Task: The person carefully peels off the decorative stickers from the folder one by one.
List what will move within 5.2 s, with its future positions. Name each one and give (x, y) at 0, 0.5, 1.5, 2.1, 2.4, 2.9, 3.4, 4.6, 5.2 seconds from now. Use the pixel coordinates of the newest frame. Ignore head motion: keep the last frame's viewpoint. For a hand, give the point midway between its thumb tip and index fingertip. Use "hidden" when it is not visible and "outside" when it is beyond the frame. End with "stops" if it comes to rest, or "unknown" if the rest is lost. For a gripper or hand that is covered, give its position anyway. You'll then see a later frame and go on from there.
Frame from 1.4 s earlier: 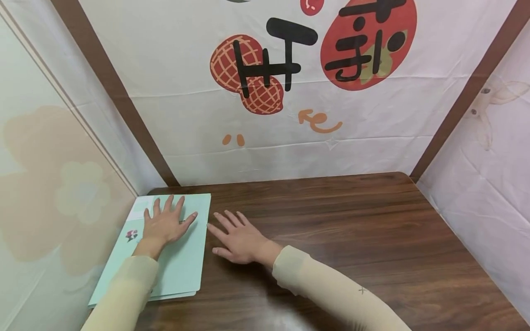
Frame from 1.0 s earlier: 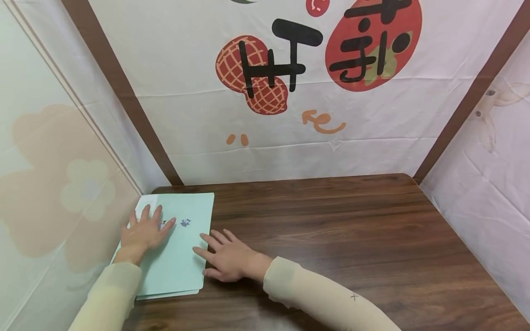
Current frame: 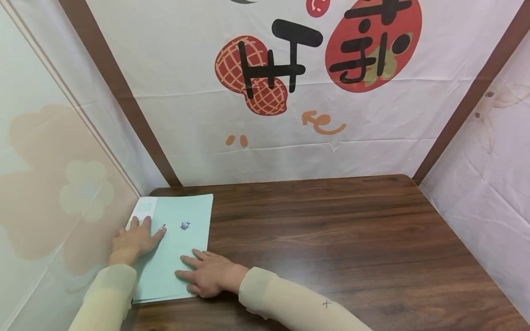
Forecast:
mint green folder: (164, 248) (165, 249) (175, 251) (190, 248) (199, 247) (209, 242) (229, 236) (258, 229) (271, 230)
left hand: (146, 223) (147, 224) (153, 230) (168, 231) (176, 232) (185, 230) (199, 228) (229, 223) (241, 223)
right hand: (169, 281) (170, 281) (182, 281) (203, 272) (213, 270) (226, 265) (241, 259) (272, 254) (286, 254)

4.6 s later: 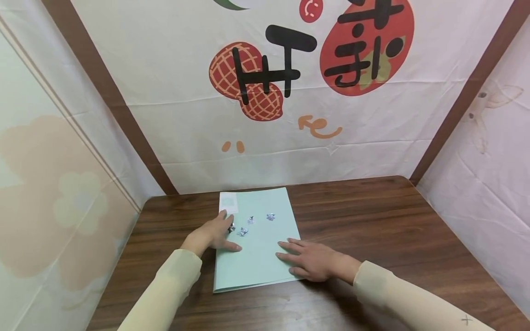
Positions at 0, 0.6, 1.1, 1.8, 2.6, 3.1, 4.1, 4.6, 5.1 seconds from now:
mint green folder: (257, 238) (270, 238) (277, 239) (282, 243) (286, 248) (289, 252) (290, 260) stops
left hand: (227, 231) (239, 231) (245, 232) (249, 237) (252, 241) (251, 245) (254, 251) (254, 253) unknown
right hand: (272, 262) (286, 262) (293, 263) (298, 268) (305, 274) (308, 281) (311, 288) (311, 279) (299, 236)

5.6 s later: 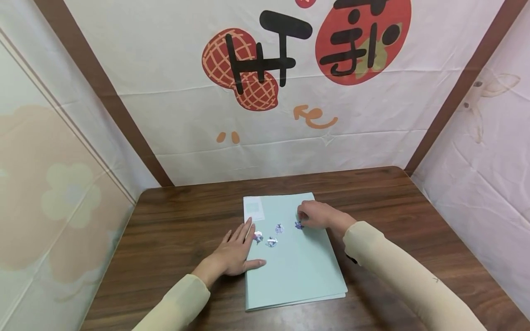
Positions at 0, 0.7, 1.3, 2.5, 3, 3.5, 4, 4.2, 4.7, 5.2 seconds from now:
purple cartoon sticker: (299, 224) (300, 225) (300, 224) (314, 203) (333, 203) (346, 203) (354, 208) stops
right hand: (291, 220) (289, 220) (290, 219) (303, 198) (324, 198) (335, 199) (343, 206) (343, 206) (332, 197) (310, 201)

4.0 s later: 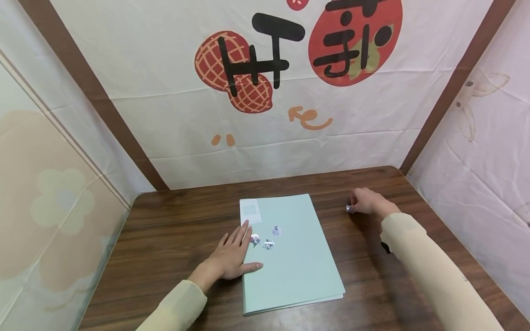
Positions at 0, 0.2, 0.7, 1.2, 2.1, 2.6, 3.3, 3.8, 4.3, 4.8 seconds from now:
right hand: (340, 206) (340, 206) (328, 198) (306, 202) (276, 222) (267, 230) (266, 225) (267, 225) (270, 222) (266, 225)

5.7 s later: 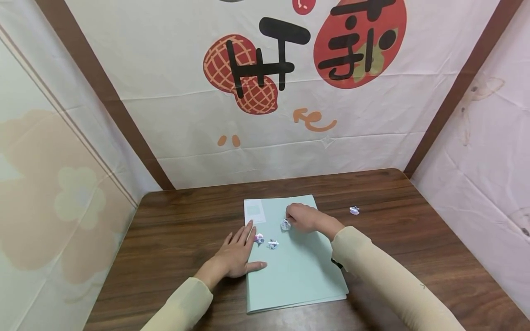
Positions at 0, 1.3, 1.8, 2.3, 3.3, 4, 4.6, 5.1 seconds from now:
pale purple and white cartoon sticker: (286, 225) (320, 218) (327, 218) (329, 217) hidden hidden (330, 220) (330, 220)
right hand: (278, 220) (311, 215) (317, 216) (320, 219) (311, 214) (281, 223) (263, 237) (260, 242)

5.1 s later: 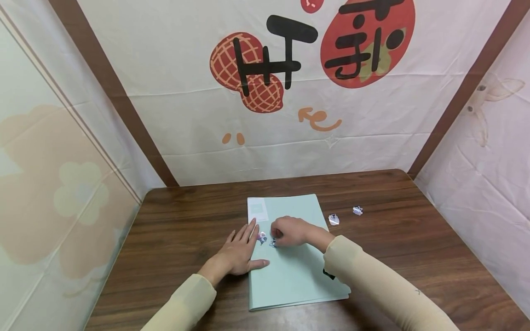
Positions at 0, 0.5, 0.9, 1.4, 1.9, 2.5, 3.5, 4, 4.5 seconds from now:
blue and white cartoon sticker: (274, 243) (274, 243) (274, 243) (274, 243) (275, 242) (281, 239) (293, 226) (298, 220) (301, 212)
right hand: (263, 240) (262, 240) (263, 240) (263, 239) (264, 237) (270, 233) (283, 221) (289, 216) (292, 208)

